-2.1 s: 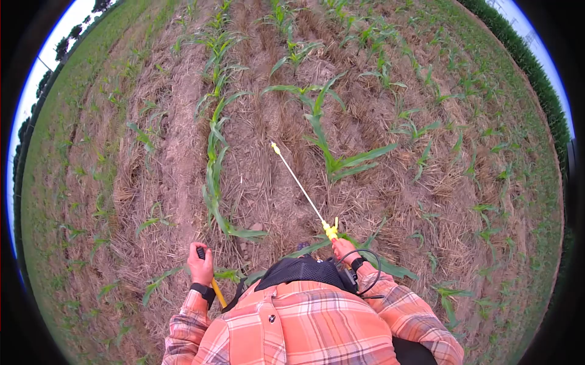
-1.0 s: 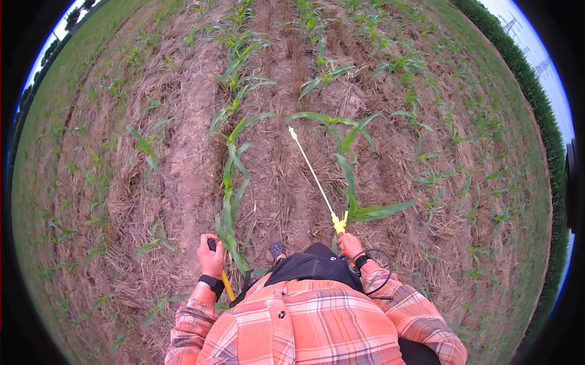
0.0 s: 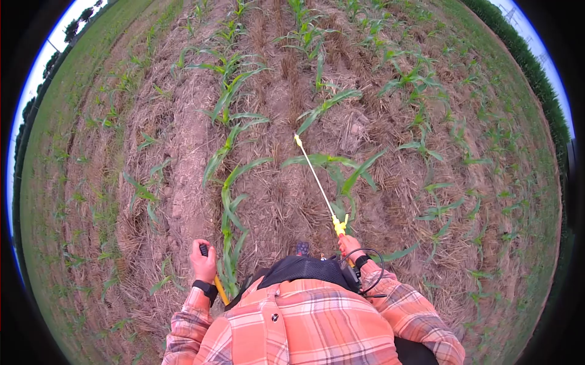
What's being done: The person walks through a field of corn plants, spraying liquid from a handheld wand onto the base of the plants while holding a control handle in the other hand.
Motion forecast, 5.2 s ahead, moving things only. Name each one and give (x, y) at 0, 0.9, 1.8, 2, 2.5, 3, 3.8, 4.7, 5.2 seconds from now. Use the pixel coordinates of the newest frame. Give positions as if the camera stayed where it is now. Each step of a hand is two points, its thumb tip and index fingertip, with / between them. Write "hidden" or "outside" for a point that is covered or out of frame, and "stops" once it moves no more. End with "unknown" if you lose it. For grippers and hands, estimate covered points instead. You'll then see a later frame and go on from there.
spray wand with yellow nozzle: (324, 193) (296, 129) (277, 88) (308, 76) (325, 66) (253, 51) (286, 30) (282, 15) (242, 15)
yellow pump lever with black grip: (215, 276) (171, 186) (188, 117) (199, 102) (200, 79) (184, 68) (212, 29) (206, 19) (204, 17)
left hand: (212, 247)/(208, 246) (173, 162)/(170, 160) (191, 101)/(189, 100) (202, 86)/(200, 85) (204, 68)/(202, 65) (188, 59)/(186, 59) (214, 24)/(212, 23) (209, 16)/(207, 15) (207, 14)/(205, 14)
right hand: (340, 234)/(339, 244) (310, 163)/(308, 174) (298, 114)/(299, 123) (318, 102)/(317, 111) (326, 85)/(322, 93) (269, 62)/(272, 69) (296, 40)/(296, 45) (284, 22)/(283, 26) (258, 16)/(260, 19)

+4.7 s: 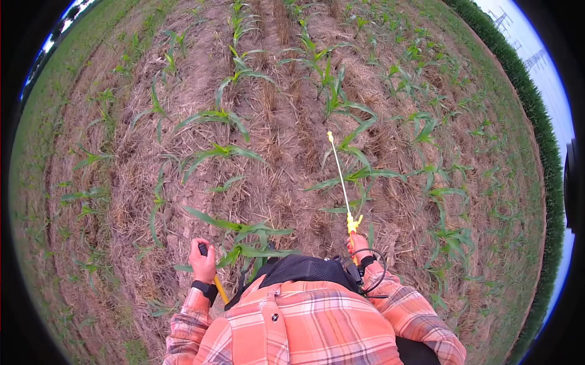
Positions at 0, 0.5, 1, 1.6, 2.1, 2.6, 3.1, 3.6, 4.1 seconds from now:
spray wand with yellow nozzle: (345, 192) (266, 179) (321, 130) (365, 108) (291, 76) (253, 74) (295, 47) (340, 45) (300, 30)
yellow pump lever with black grip: (215, 276) (201, 250) (224, 184) (228, 137) (199, 103) (197, 89) (215, 49) (230, 34) (223, 23)
left hand: (211, 246)/(207, 245) (198, 221)/(194, 220) (222, 157)/(218, 155) (227, 115)/(224, 113) (202, 88)/(199, 86) (199, 76)/(197, 75) (216, 40)/(214, 38) (229, 27)/(228, 25) (223, 19)/(222, 17)
right hand: (353, 231)/(349, 241) (308, 215)/(311, 222) (340, 163)/(338, 173) (367, 135)/(362, 142) (309, 100)/(309, 109) (284, 88)/(288, 96) (310, 64)/(310, 71) (341, 59)/(337, 64) (308, 41)/(307, 47)

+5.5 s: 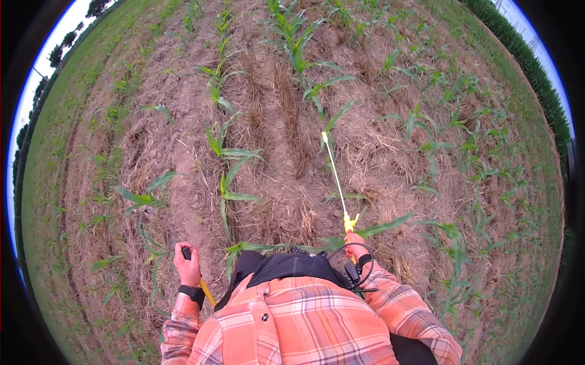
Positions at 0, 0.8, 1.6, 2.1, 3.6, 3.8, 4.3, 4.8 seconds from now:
spray wand with yellow nozzle: (340, 192) (293, 149) (248, 123) (315, 83) (229, 53) (250, 41) (296, 27) (293, 17)
yellow pump lever with black grip: (200, 279) (166, 215) (167, 156) (183, 119) (175, 63) (187, 50) (203, 33) (200, 28)
left hand: (194, 250)/(191, 249) (166, 189)/(163, 188) (169, 134)/(166, 133) (185, 101)/(182, 100) (178, 55)/(176, 55) (190, 44)/(188, 43) (206, 28)/(204, 27) (203, 24)/(201, 23)
right hand: (350, 230)/(346, 239) (306, 186)/(304, 197) (275, 145)/(280, 155) (322, 108)/(319, 117) (248, 57)/(253, 65) (264, 49)/(267, 56) (298, 37)/(296, 43) (292, 26)/(289, 31)

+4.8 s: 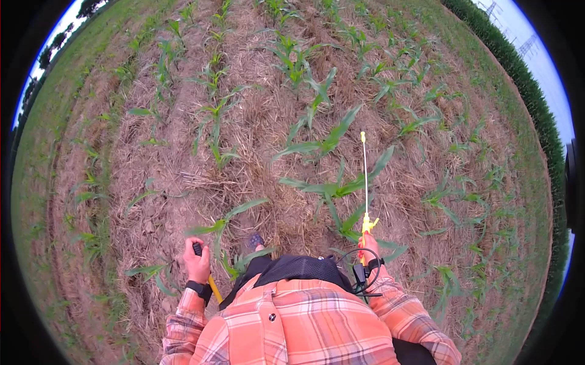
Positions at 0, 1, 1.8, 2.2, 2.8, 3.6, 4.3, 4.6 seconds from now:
spray wand with yellow nozzle: (367, 193) (243, 150) (334, 88) (317, 75) (237, 73) (277, 38) (293, 29) (262, 27)
yellow pump lever with black grip: (209, 276) (172, 205) (201, 124) (195, 99) (179, 87) (202, 43) (205, 29) (194, 28)
left hand: (203, 245)/(200, 244) (171, 181)/(167, 180) (202, 106)/(199, 105) (198, 85)/(195, 84) (182, 77)/(180, 77) (203, 38)/(201, 36) (207, 25)/(205, 24) (195, 25)/(194, 24)
right hand: (367, 230)/(361, 239) (277, 175)/(284, 184) (340, 115)/(337, 124) (324, 99)/(322, 108) (261, 81)/(267, 89) (287, 50)/(288, 55) (295, 38)/(293, 43) (268, 34)/(268, 38)

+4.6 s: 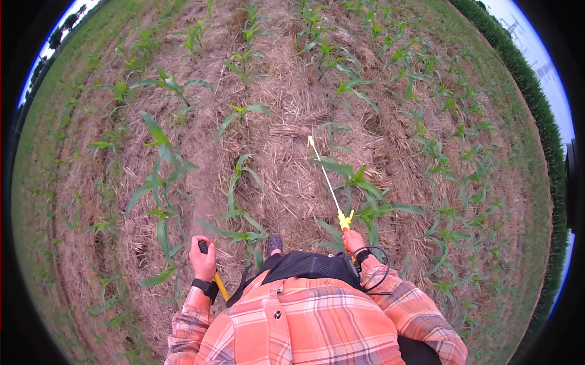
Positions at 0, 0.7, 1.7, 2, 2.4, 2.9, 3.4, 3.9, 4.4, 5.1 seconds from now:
spray wand with yellow nozzle: (333, 192) (274, 164) (362, 101) (318, 81) (265, 65) (279, 48) (324, 38) (335, 31) (290, 17) (260, 13)
yellow pump lever with black grip: (216, 274) (203, 211) (238, 108) (220, 85) (211, 70) (222, 44) (241, 24) (246, 20) (234, 10) (230, 2)
left hand: (210, 243)/(207, 242) (201, 182)/(198, 181) (239, 90)/(236, 88) (222, 73)/(220, 71) (213, 61)/(211, 60) (222, 37)/(220, 36) (241, 19)/(240, 17) (246, 15)/(245, 14) (234, 7)/(233, 6) (231, 1)/outside
right hand: (345, 229)/(344, 238) (310, 190)/(314, 199) (364, 125)/(360, 133) (329, 102)/(329, 111) (292, 76)/(297, 85) (298, 59)/(301, 67) (328, 51)/(327, 57) (335, 42)/(332, 46) (298, 24)/(299, 28) (277, 14)/(281, 19)

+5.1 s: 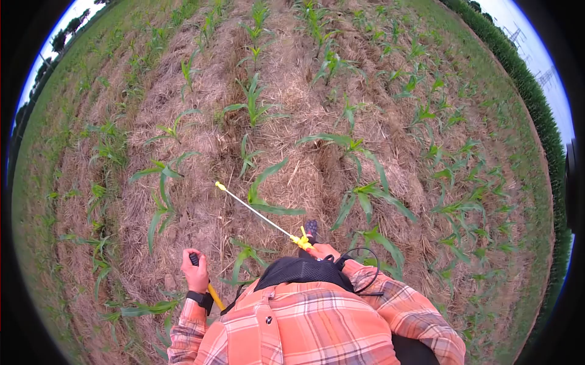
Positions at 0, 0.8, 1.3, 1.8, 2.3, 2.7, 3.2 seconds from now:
spray wand with yellow nozzle: (271, 223) (369, 146) (349, 118) (281, 94) (276, 78) (317, 63) (342, 56)
yellow pump lever with black grip: (208, 285) (247, 187) (233, 125) (211, 113) (215, 92) (239, 58) (243, 48)
left hand: (204, 257)/(200, 255) (246, 161)/(243, 159) (236, 108)/(233, 106) (213, 99)/(210, 98) (212, 81)/(209, 79) (239, 51)/(237, 50) (244, 41)/(242, 40)
right hand: (308, 249)/(314, 254) (372, 177)/(369, 187) (354, 143)/(352, 151) (306, 113)/(309, 121) (299, 93)/(301, 100) (326, 78)/(326, 84) (344, 69)/(340, 74)

